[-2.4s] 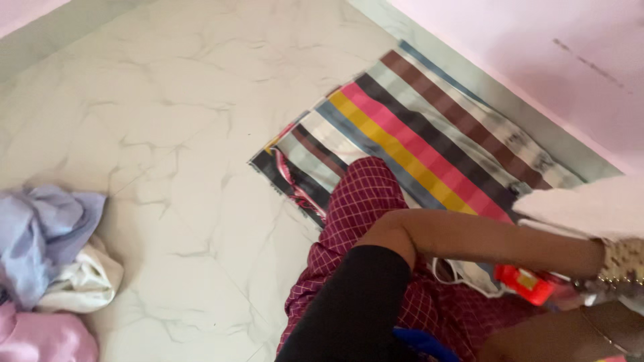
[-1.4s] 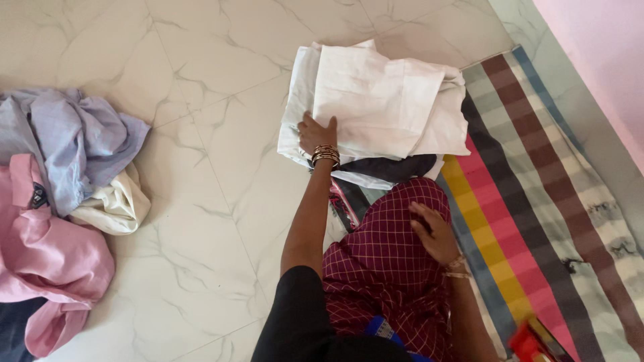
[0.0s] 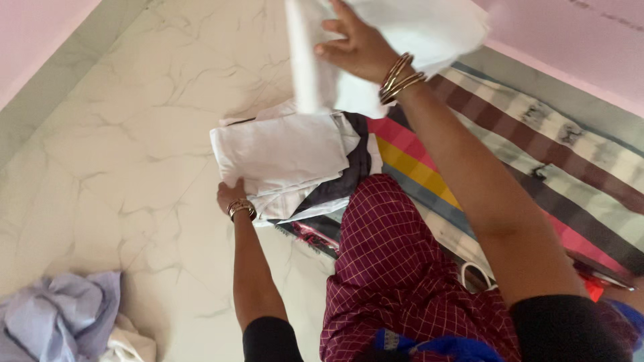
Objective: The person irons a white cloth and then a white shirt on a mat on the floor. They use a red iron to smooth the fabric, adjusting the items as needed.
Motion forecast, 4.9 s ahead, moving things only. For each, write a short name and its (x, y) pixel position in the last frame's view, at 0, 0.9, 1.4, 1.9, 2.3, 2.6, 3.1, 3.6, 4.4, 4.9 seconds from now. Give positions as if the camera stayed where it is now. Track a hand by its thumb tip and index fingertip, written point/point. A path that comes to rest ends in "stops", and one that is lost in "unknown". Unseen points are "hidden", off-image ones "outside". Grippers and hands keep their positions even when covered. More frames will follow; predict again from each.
pale grey-white button shirt: (282, 151) (517, 140) (470, 189) (456, 189) (460, 185) (465, 184) (476, 178) (534, 186) (600, 167) (580, 113)
folded off-white cloth: (382, 45) (445, 108) stops
left hand: (243, 178)/(228, 186) (417, 88)/(414, 80) (451, 219)/(456, 187) (436, 184)/(432, 174) (445, 137)/(431, 115) (471, 200)/(479, 179) (478, 156)/(488, 139) (488, 161)/(490, 147) (584, 108)/(585, 100) outside
right hand: (326, 53)/(336, 2) (569, 186)/(569, 182) (472, 236)/(473, 221) (473, 240)/(483, 231) (470, 209)/(476, 211) (485, 203)/(486, 193) (526, 201)/(532, 189) outside outside (622, 172)/(635, 168)

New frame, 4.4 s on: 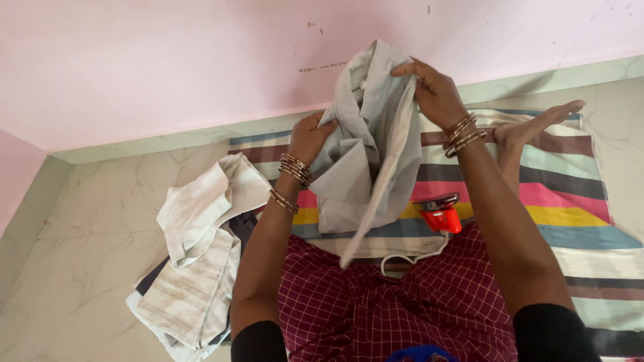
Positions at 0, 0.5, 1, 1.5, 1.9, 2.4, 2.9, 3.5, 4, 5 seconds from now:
pale grey-white button shirt: (370, 146) (339, 126) (394, 82) (369, 184) (364, 172) (375, 176) (385, 179) (387, 175) (385, 183) (382, 167)
red iron: (440, 214) (440, 214) (440, 214) (440, 214) (440, 214) (451, 208) (494, 214) (506, 213) (478, 210) (436, 201)
left hand: (335, 123)/(337, 118) (290, 72)/(297, 61) (289, 135)/(289, 110) (303, 214)/(292, 209) (347, 235)/(320, 215) (328, 243)/(324, 226) (409, 249)/(404, 230) (417, 217)/(412, 216) (429, 124)/(421, 113) (373, 233)/(369, 223)
right hand: (416, 82)/(399, 69) (413, 131)/(419, 124) unknown

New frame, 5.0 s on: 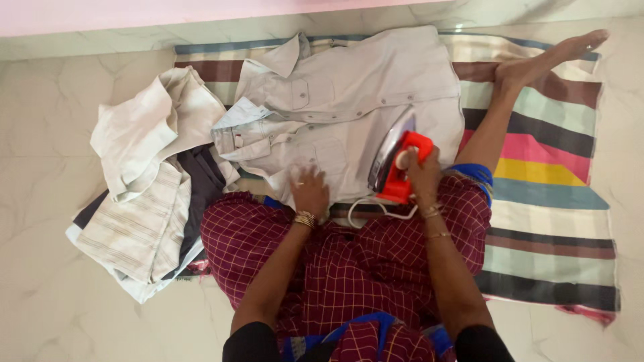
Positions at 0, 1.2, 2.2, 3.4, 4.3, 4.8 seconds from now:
pale grey-white button shirt: (347, 116) (351, 117) (348, 119) (348, 119) (338, 120) (313, 127)
red iron: (399, 159) (377, 161) (400, 151) (431, 141) (376, 148) (375, 148)
left hand: (328, 190)/(326, 179) (295, 199)/(289, 178) (336, 204)/(331, 182) (336, 204)/(331, 183) (294, 198)/(285, 178) (286, 241)/(256, 218)
right hand: (411, 148)/(422, 147) (466, 151)/(469, 152) (401, 154)/(406, 140) (431, 137)/(445, 116) (365, 154)/(363, 129) (366, 159)/(367, 134)

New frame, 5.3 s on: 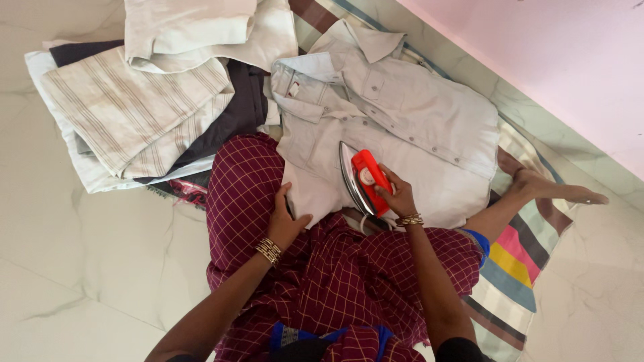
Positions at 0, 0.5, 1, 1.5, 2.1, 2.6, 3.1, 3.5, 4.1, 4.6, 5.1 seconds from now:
pale grey-white button shirt: (387, 131) (385, 130) (401, 128) (408, 135) (402, 141) (413, 149) (408, 143) (405, 141) (405, 138) (399, 134) (396, 138)
red iron: (365, 180) (319, 163) (336, 155) (436, 189) (460, 206) (462, 206) (465, 206) (458, 195) (458, 201) (399, 183) (473, 216)
left hand: (311, 216)/(287, 182) (307, 213)/(301, 194) (301, 213)/(306, 198) (298, 212)/(303, 198) (299, 214)/(304, 202) (305, 210)/(308, 195) (305, 212)/(308, 198) (302, 213)/(306, 198) (296, 209)/(301, 197) (301, 204)/(306, 193) (312, 204)/(318, 195)
right hand: (375, 187)/(381, 164) (331, 171)/(331, 146) (341, 162)/(345, 137) (436, 191)/(454, 179) (454, 203)/(482, 210) (455, 203)/(479, 202) (469, 206)/(490, 199) (464, 197)/(483, 184) (459, 203)/(477, 190) (406, 193)/(418, 173) (474, 212)/(496, 207)

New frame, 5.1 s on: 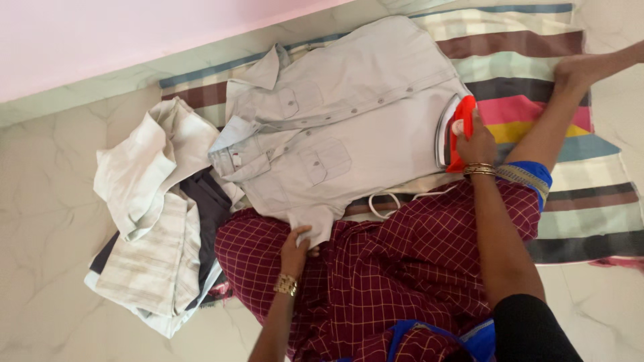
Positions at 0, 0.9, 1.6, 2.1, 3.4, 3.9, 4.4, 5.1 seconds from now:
red iron: (458, 133) (344, 168) (306, 158) (302, 190) (411, 140) (451, 120) (442, 116) (402, 138)
left hand: (307, 235)/(308, 224) (308, 202)/(304, 187) (308, 202)/(305, 190) (299, 196)/(290, 190) (298, 188)/(282, 177) (316, 197)/(300, 172) stops
right hand: (455, 129)/(473, 108) (356, 168)/(344, 143) (317, 159)/(306, 134) (314, 187)/(298, 169) (419, 138)/(424, 116) (453, 123)/(468, 102) (440, 115)/(454, 94) (402, 135)/(412, 114)

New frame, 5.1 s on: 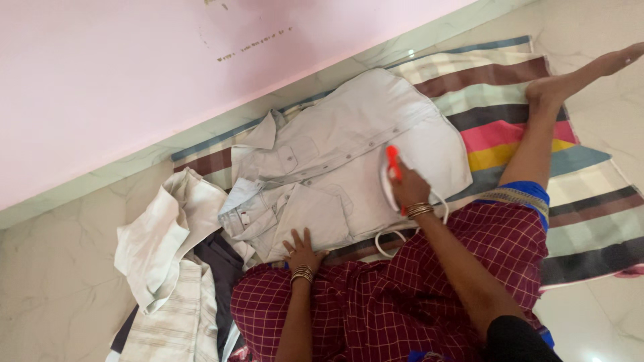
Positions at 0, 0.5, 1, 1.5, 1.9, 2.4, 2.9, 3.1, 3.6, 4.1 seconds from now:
red iron: (394, 179) (441, 155) (366, 181) (384, 183) (429, 161) (373, 152) (412, 177) (413, 166) (424, 144) (410, 173)
left hand: (329, 251)/(305, 227) (327, 248)/(303, 225) (324, 248)/(300, 224) (329, 245)/(305, 223) (327, 246)/(303, 220) (323, 256)/(306, 223) (344, 231)/(330, 212) (399, 302)/(407, 266) outside (352, 246)/(338, 216)
right hand: (394, 177)/(399, 155) (438, 150)/(448, 130) (371, 184)/(370, 164) (391, 181)/(392, 159) (427, 157)/(436, 138) (379, 152)/(379, 130) (415, 177)/(421, 155) (416, 165)/(423, 144) (423, 139)/(432, 119) (412, 168)/(417, 146)

